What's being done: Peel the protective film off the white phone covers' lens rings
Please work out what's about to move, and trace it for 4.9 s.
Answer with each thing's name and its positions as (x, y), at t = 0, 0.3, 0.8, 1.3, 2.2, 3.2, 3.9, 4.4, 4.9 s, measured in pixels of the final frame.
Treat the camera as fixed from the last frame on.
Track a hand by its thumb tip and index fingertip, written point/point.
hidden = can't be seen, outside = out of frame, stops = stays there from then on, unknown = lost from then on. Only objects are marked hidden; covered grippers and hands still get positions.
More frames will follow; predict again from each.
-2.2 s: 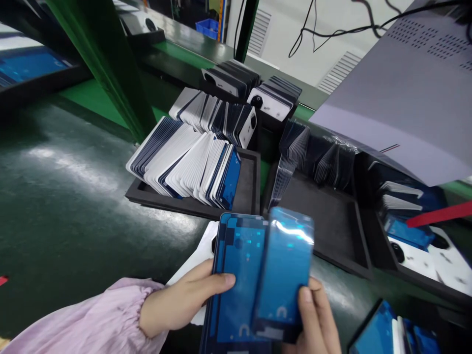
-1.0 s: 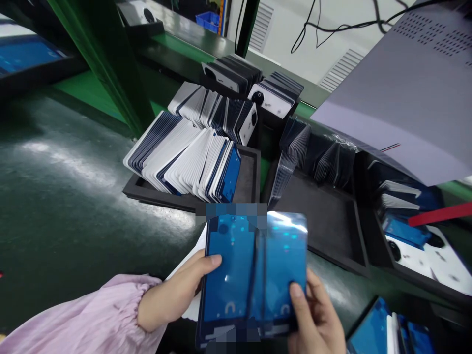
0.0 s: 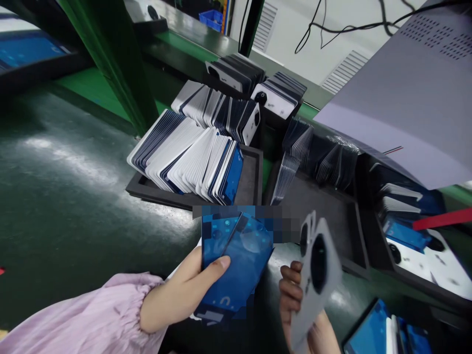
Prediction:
bunch of blue-backed white phone covers: (302, 277) (317, 281) (335, 283) (280, 267) (280, 266) (281, 266) (260, 290) (236, 275) (213, 261)
white phone cover with blue backing: hidden hidden hidden (222, 266) (222, 266) (217, 276) (173, 209) (250, 267) (277, 310)
white phone cover with octagonal lens ring: hidden hidden hidden hidden hidden hidden (168, 205) (235, 242) (246, 264)
left hand: (234, 249)/(232, 248) (232, 251)/(229, 251) (234, 250)/(231, 249) (219, 251)/(232, 246) (238, 247)/(237, 218) (229, 254)/(231, 225) (165, 194)/(159, 219) (237, 236)/(239, 243) (268, 266)/(260, 286)

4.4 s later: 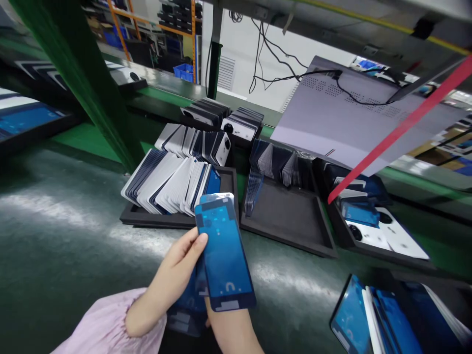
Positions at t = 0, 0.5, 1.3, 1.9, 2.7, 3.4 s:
bunch of blue-backed white phone covers: (221, 272) (201, 265) (201, 265) (201, 265) (201, 265) hidden
white phone cover with blue backing: (225, 254) (254, 289) (261, 274) (262, 276) (263, 280) (203, 287)
white phone cover with octagonal lens ring: (218, 246) (233, 266) (271, 291) stops
left hand: (211, 231)/(216, 240) (243, 255)/(239, 273) (247, 289)/(266, 262) (246, 292)/(268, 265) (247, 296)/(269, 265) (202, 272)/(200, 257)

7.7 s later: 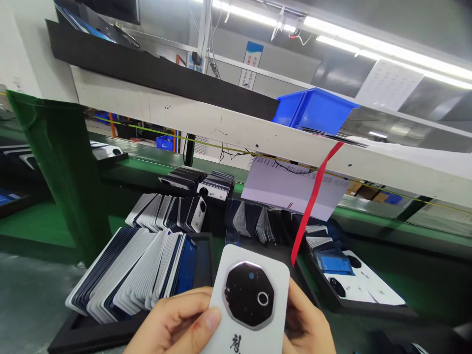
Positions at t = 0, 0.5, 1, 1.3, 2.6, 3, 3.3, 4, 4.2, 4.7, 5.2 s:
white phone cover with octagonal lens ring: hidden hidden (222, 315) (220, 311) (216, 307) (222, 307) (227, 308) (228, 307) (228, 308) (230, 301) (231, 312)

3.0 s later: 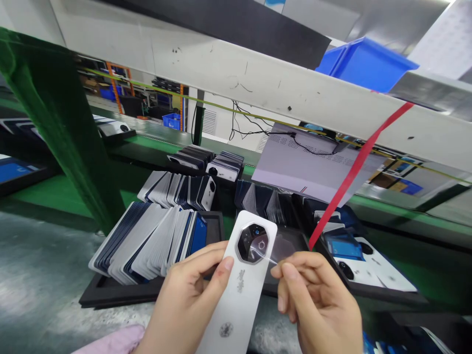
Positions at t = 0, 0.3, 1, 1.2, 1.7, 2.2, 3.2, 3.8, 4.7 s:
white phone cover with octagonal lens ring: (239, 285) (244, 287) (245, 286) (245, 287) (247, 280) (248, 290) outside stops
small stack of white phone covers: hidden hidden hidden hidden hidden hidden outside outside (109, 352)
left hand: (234, 256)/(251, 248) (238, 261)/(256, 256) (242, 264)/(258, 256) (241, 265)/(258, 256) (240, 275)/(266, 258) (243, 274)/(267, 264) outside outside outside
right hand: (283, 257)/(282, 267) (273, 253)/(277, 267) (270, 252)/(272, 266) (270, 252)/(272, 265) (269, 252)/(270, 265) (265, 256)/(266, 262) outside outside outside/(177, 344)

